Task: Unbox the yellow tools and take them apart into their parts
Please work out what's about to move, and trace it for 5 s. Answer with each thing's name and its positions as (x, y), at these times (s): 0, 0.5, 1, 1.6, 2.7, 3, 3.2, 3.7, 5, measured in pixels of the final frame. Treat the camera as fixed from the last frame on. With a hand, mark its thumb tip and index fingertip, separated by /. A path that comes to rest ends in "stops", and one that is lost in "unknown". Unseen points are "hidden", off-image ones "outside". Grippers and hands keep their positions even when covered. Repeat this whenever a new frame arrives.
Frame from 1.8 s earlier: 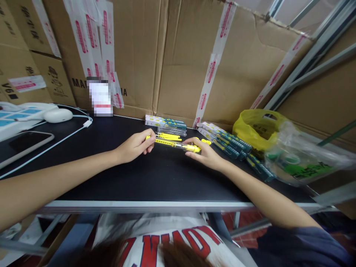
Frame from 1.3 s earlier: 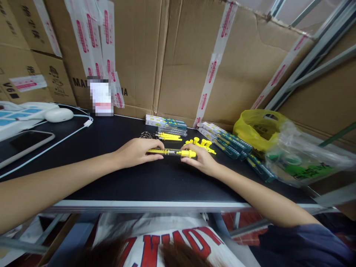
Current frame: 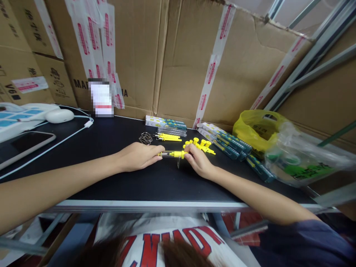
yellow spring scale with clear tube: (163, 154) (162, 148) (162, 148) (167, 147) (165, 148) stops
yellow plastic end cap: (180, 154) (178, 150) (178, 149) (177, 147) (176, 148) stops
metal wire hanging loop: (179, 162) (176, 159) (167, 153) (171, 147) (169, 148) stops
left hand: (160, 157)/(161, 155) (160, 152)/(160, 148) (165, 155)/(159, 150) (164, 150)/(160, 147) (162, 152)/(159, 148) stops
right hand: (185, 153)/(188, 157) (176, 156)/(183, 154) (172, 154)/(183, 153) (182, 145)/(183, 151) (180, 148)/(182, 151) (180, 153)/(181, 152) (181, 149)/(181, 147) (180, 148)/(183, 154) (179, 150)/(182, 153)

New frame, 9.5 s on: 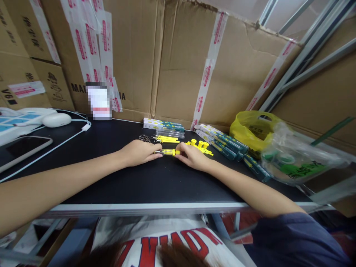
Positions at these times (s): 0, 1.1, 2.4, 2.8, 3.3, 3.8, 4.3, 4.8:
small yellow adjusting nut: (178, 153) (178, 152) (179, 153) (177, 153) (178, 154) (178, 154) (180, 154) (189, 144)
right hand: (176, 156)/(178, 154) (177, 156)/(177, 153) (176, 157)/(176, 151) (177, 153)/(178, 156) (177, 158)/(177, 155) (174, 159)/(175, 154) (178, 156)/(179, 151) (191, 145)/(191, 143)

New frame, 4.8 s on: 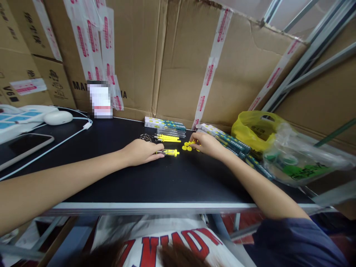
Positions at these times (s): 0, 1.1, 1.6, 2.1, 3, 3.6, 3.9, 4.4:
yellow plastic end cap: (174, 153) (174, 153) (176, 151) (174, 144) (170, 150) stops
metal wire hanging loop: (168, 153) (169, 153) (170, 157) (175, 151) (172, 158) stops
left hand: (162, 155)/(158, 151) (162, 156)/(158, 153) (163, 154)/(162, 152) (163, 150)/(162, 145) (163, 154)/(166, 149) stops
right hand: (192, 144)/(192, 143) (176, 157)/(175, 149) (174, 156)/(176, 150) (175, 153)/(171, 154) (173, 161)/(171, 160) (172, 163)/(174, 163) (172, 163)/(175, 164) (172, 163)/(176, 165)

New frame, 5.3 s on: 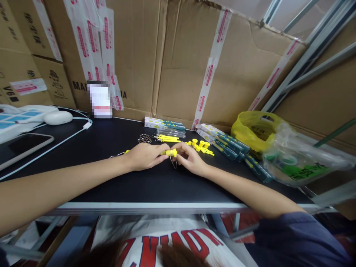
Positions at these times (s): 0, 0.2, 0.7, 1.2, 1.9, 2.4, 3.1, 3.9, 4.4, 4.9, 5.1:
yellow spring scale with clear tube: (164, 153) (164, 153) (166, 150) (164, 152) (163, 156) (162, 158) (159, 158) (158, 159) stops
yellow plastic end cap: (172, 153) (172, 152) (173, 150) (171, 151) (171, 156) (172, 159) (173, 160) (172, 159) (174, 159) (181, 152) (189, 140)
metal wire hanging loop: (174, 162) (174, 161) (176, 155) (174, 157) (177, 158) (176, 146) (145, 133) hidden hidden hidden hidden
right hand: (174, 154)/(172, 151) (174, 154)/(173, 152) (173, 150)/(172, 150) (171, 150)/(169, 151) (171, 149)/(169, 150) (172, 147)/(170, 144) (146, 132)/(142, 130) (172, 164)/(172, 156) (173, 165)/(175, 160) (181, 156)/(182, 149) (188, 143)/(193, 139)

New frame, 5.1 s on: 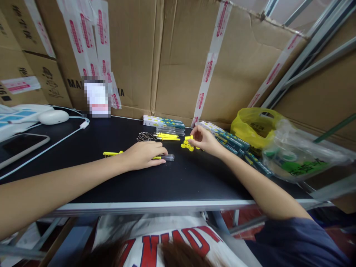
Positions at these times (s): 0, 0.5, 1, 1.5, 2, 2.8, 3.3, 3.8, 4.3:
yellow spring scale with clear tube: (156, 157) (156, 157) (151, 157) (143, 155) (149, 156) (149, 154) (153, 152) stops
left hand: (164, 161)/(165, 156) (164, 160)/(165, 156) (157, 161)/(159, 151) (129, 153)/(134, 143) (152, 157)/(153, 150) (150, 158)/(150, 154) (149, 155)/(152, 152) (149, 156)/(151, 151) (148, 155)/(150, 149)
right hand: (188, 141)/(192, 136) (214, 144)/(214, 141) (209, 146)/(211, 141) (175, 161)/(172, 152) (173, 161)/(171, 157) (174, 157)/(176, 156) (174, 157)/(175, 157) (176, 156)/(175, 157) (178, 153)/(178, 154)

